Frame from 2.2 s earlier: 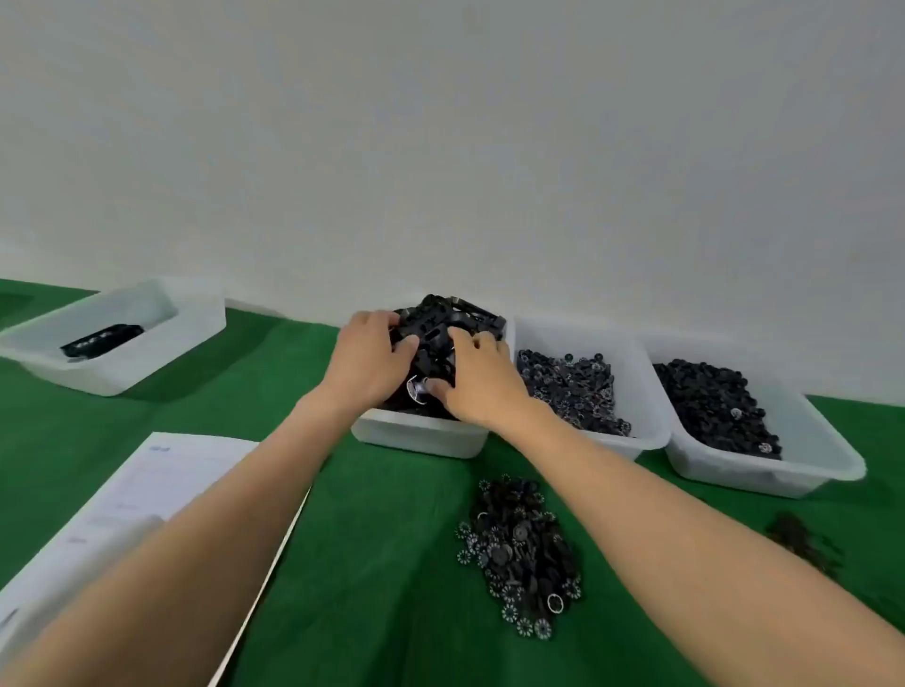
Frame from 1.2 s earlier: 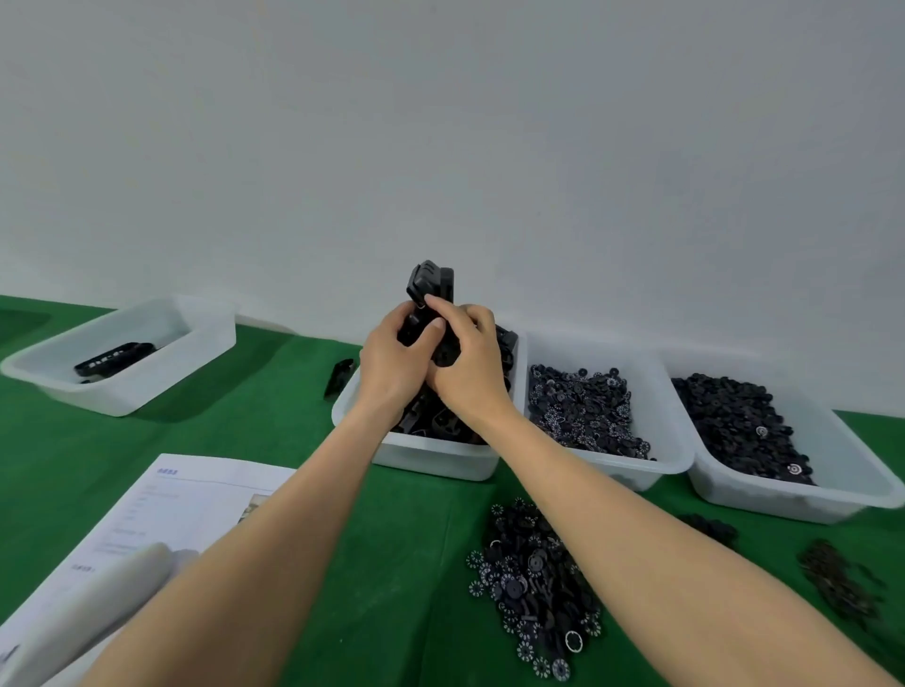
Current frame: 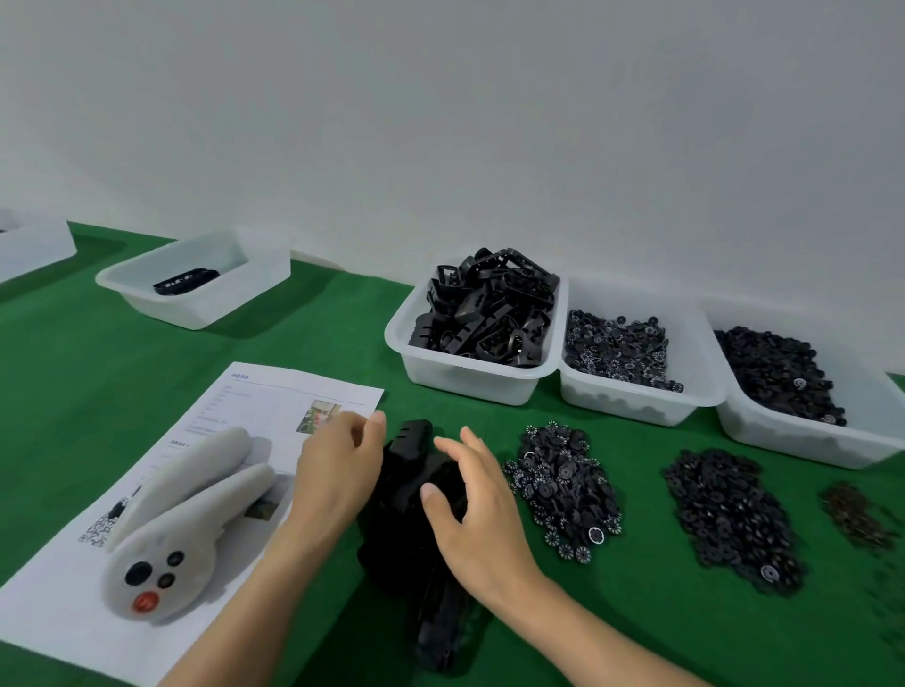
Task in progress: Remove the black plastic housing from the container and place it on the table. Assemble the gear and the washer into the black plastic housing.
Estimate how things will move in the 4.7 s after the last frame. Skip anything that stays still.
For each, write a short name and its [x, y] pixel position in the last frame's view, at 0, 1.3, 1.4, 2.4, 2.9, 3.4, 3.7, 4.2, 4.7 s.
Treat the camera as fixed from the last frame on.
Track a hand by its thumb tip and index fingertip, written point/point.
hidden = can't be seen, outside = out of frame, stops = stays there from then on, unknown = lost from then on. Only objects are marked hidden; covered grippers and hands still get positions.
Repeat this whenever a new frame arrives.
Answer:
bunch of black plastic housings: [412, 524] [415, 529] [427, 536] [426, 509] [412, 505] stops
black oblong plastic housing: [443, 623] [443, 623] [443, 623] [476, 593] [566, 631] [580, 642] [601, 644] stops
small black gear with white ring: [595, 535] [595, 535] [595, 535] [595, 535] [595, 535] [595, 535] [595, 535] [604, 535] [591, 563]
left hand: [374, 409]/[376, 443] [410, 431]/[404, 404] [430, 488]/[424, 451] [455, 566]/[451, 517] [522, 610]/[531, 549] [575, 671]/[570, 591] [600, 679]/[578, 608] [595, 682]/[581, 607] [591, 678]/[578, 601]
right hand: [424, 479]/[429, 429] [439, 474]/[418, 448] [453, 484]/[433, 469] [468, 577]/[485, 595] [614, 555]/[602, 557] [593, 634]/[580, 629] [603, 533]/[593, 512] [602, 531]/[595, 536] [590, 562]/[588, 566]

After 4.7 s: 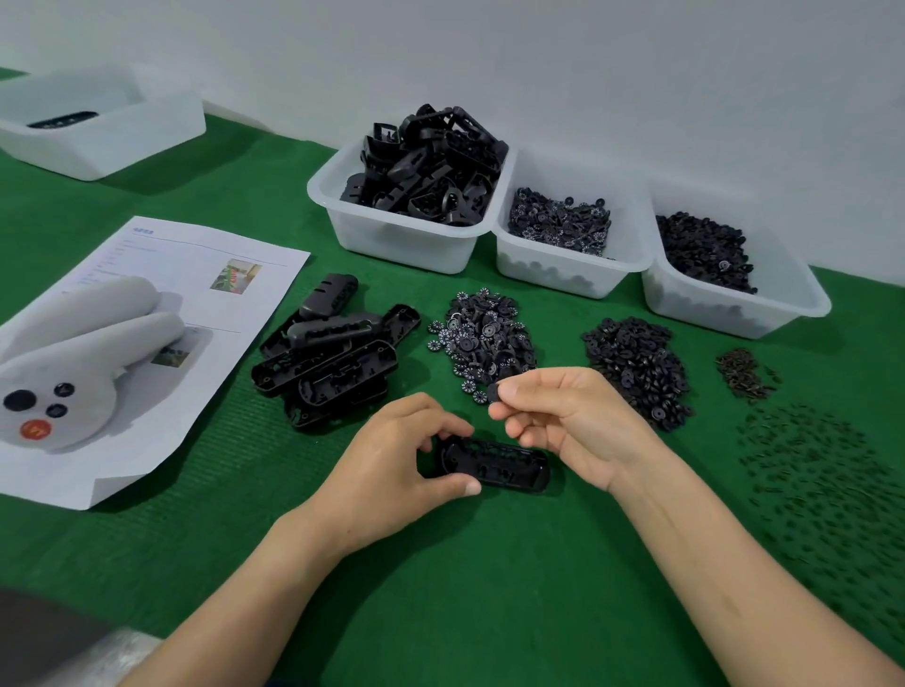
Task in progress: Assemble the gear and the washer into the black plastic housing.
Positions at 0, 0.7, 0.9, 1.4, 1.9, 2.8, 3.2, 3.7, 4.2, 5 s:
small black gear with white ring: [493, 392] [132, 373] stops
small black gear: hidden hidden hidden [496, 407] [503, 420] [474, 448] hidden hidden hidden hidden
small black gear: hidden hidden hidden hidden hidden [473, 401] [472, 401] [488, 409] [496, 413] [498, 422]
right hand: [495, 396]/[493, 398] [404, 318]/[383, 303] [510, 347]/[493, 340] [497, 410]/[494, 405] [494, 427]/[495, 409] [468, 452]/[460, 445] [467, 398]/[452, 387] [484, 414]/[481, 401] [493, 411]/[495, 413] [493, 428]/[493, 420]

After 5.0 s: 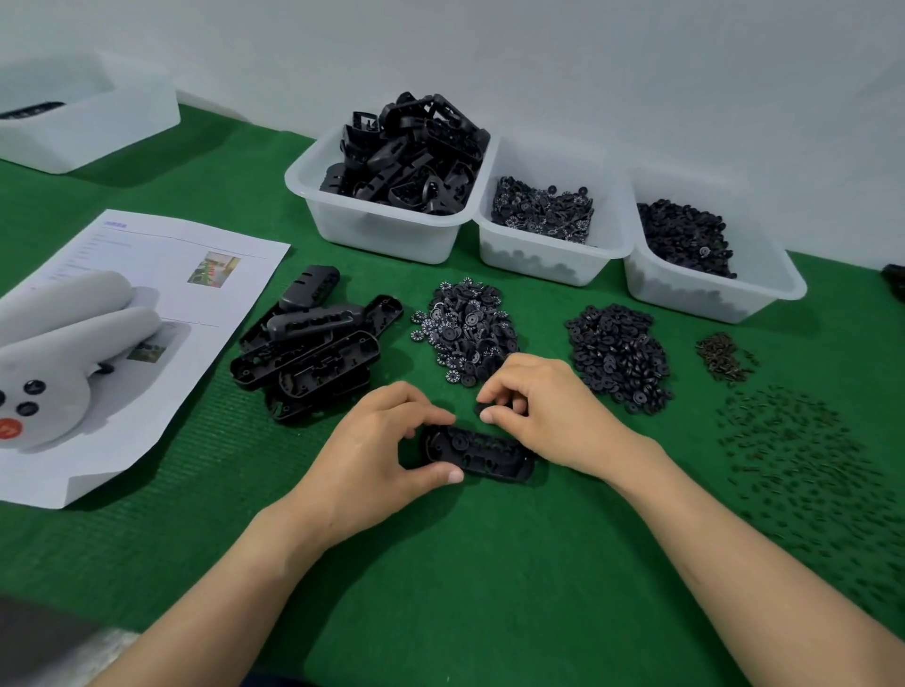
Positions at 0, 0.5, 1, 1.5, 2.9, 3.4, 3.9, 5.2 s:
black oblong plastic housing: [478, 453] [476, 453] [476, 451] [479, 451] [479, 450] [475, 450] [479, 452] [625, 477]
small black gear: [482, 409] [475, 443] [478, 443] hidden hidden hidden hidden hidden
small black gear: hidden hidden hidden [470, 380] [449, 401] stops
small black gear: hidden hidden hidden hidden [486, 393] [498, 425] [500, 443] hidden
left hand: [467, 474]/[462, 416] [467, 472]/[462, 417] [466, 472]/[461, 417] [467, 473]/[460, 414] [466, 472]/[459, 413] [464, 471]/[457, 415] [467, 472]/[460, 415] [621, 502]/[602, 437]
right hand: [478, 416]/[478, 408] [478, 449]/[467, 438] [484, 456]/[472, 445] [469, 387]/[470, 377] [471, 399]/[485, 389] [495, 430]/[494, 424] [502, 442]/[487, 422] [634, 407]/[620, 401]

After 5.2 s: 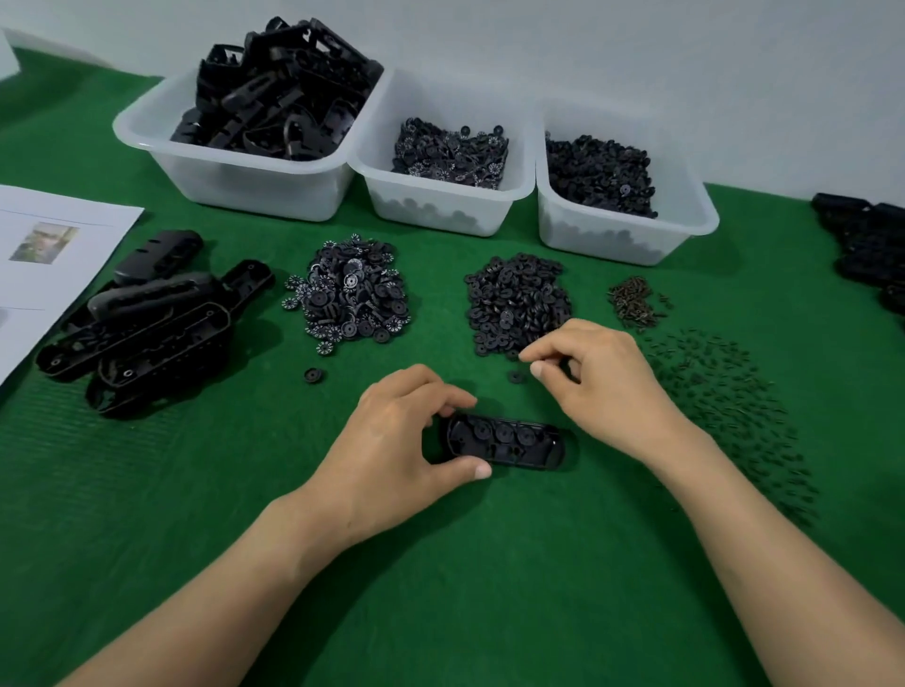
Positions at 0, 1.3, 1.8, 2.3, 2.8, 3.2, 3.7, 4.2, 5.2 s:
small black washer: [518, 377] [480, 429] hidden hidden hidden hidden hidden hidden hidden
small black washer: hidden hidden [483, 349] [498, 386] [504, 435] [504, 434] [503, 432] hidden hidden
small black washer: hidden hidden hidden hidden hidden hidden hidden [479, 346] [525, 422]
right hand: [529, 365]/[515, 359] [474, 436]/[467, 424] [488, 346]/[480, 340] [499, 390]/[493, 384] [507, 443]/[497, 430] [504, 440]/[494, 427] [506, 438]/[491, 427] [477, 343]/[461, 332] [524, 425]/[511, 413]

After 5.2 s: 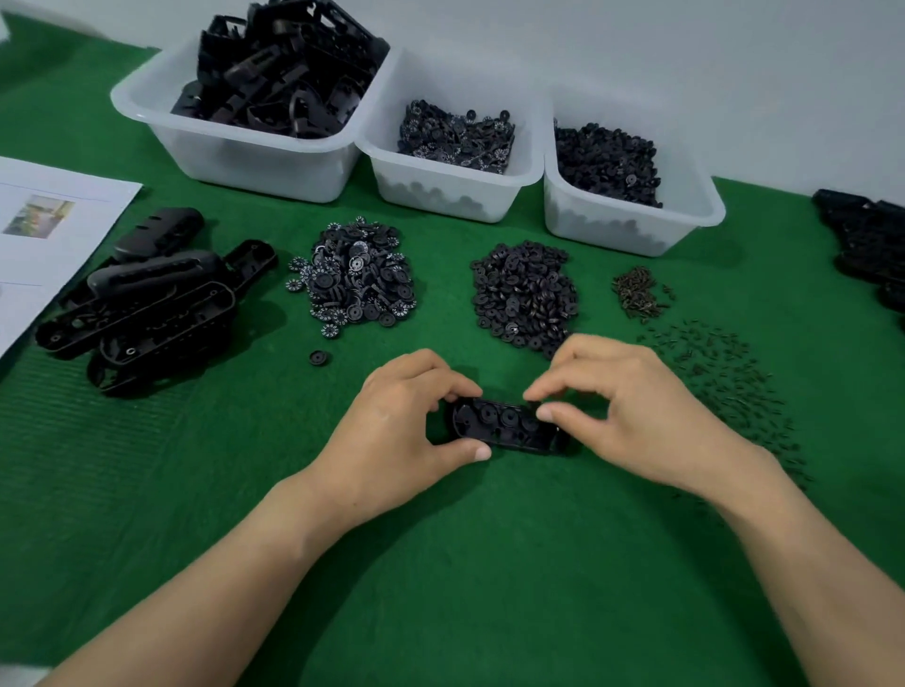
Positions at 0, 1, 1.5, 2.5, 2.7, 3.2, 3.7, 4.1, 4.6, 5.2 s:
black oblong plastic housing: [511, 426] [554, 459] [759, 599] stops
tiny metal pin: hidden hidden [821, 523] [735, 573] [734, 572] [732, 570] hidden hidden hidden hidden
tiny metal pin: hidden hidden hidden hidden hidden hidden hidden [747, 536] [754, 578] [750, 577]
left hand: [492, 450]/[485, 392] [542, 485]/[536, 427] [756, 632]/[743, 546] [759, 645]/[733, 556] [763, 648]/[730, 554] [766, 648]/[728, 554] [788, 671]/[726, 554] [778, 643]/[722, 551] [759, 634]/[717, 555] [763, 637]/[718, 557]
right hand: [532, 412]/[519, 400] [684, 387]/[661, 379] [812, 535]/[812, 529] [739, 576]/[729, 569] [736, 574]/[730, 570] [732, 571]/[735, 571] [788, 527]/[784, 520] [739, 537]/[748, 542] [752, 579]/[759, 586] [749, 578]/[755, 584]

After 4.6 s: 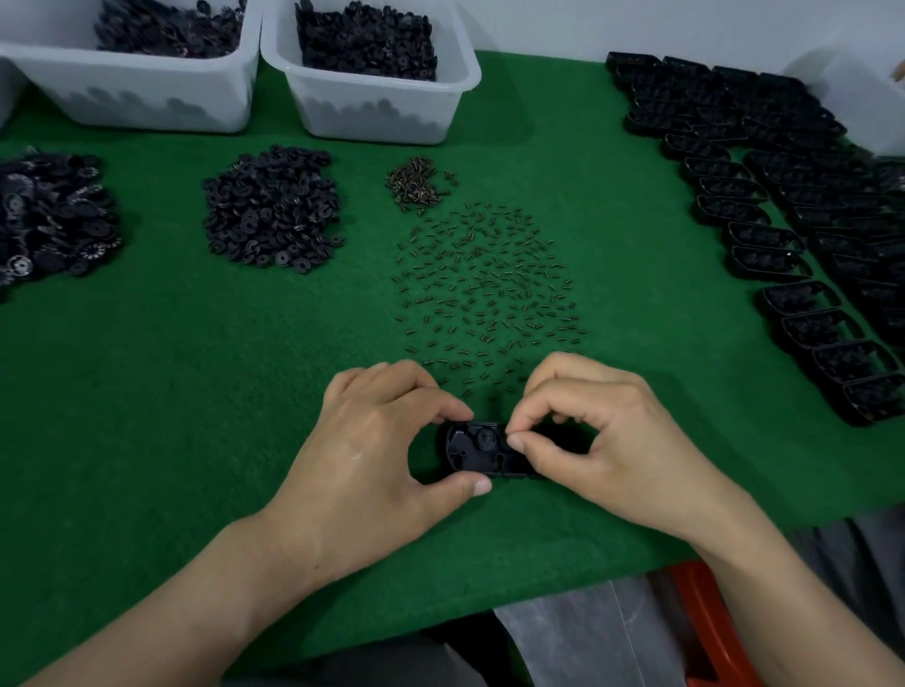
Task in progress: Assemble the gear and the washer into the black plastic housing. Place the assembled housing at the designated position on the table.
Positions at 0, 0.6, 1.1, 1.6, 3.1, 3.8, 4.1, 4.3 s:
black oblong plastic housing: [509, 449] [515, 449] [514, 450] [510, 447] [513, 450] [554, 182] [546, 78] [513, 58]
tiny metal pin: hidden hidden [517, 379] [538, 405] hidden hidden hidden hidden
left hand: [500, 487]/[478, 425] [502, 488]/[478, 427] [501, 487]/[477, 426] [497, 487]/[478, 425] [496, 485]/[474, 425] [514, 209]/[500, 158] [554, 120]/[520, 71] [526, 107]/[491, 59]
right hand: [509, 438]/[512, 442] [512, 437]/[513, 441] [516, 382]/[510, 377] [533, 404]/[537, 412] [560, 443]/[548, 427] [580, 219]/[577, 215] [563, 109]/[561, 109] [531, 81]/[527, 83]

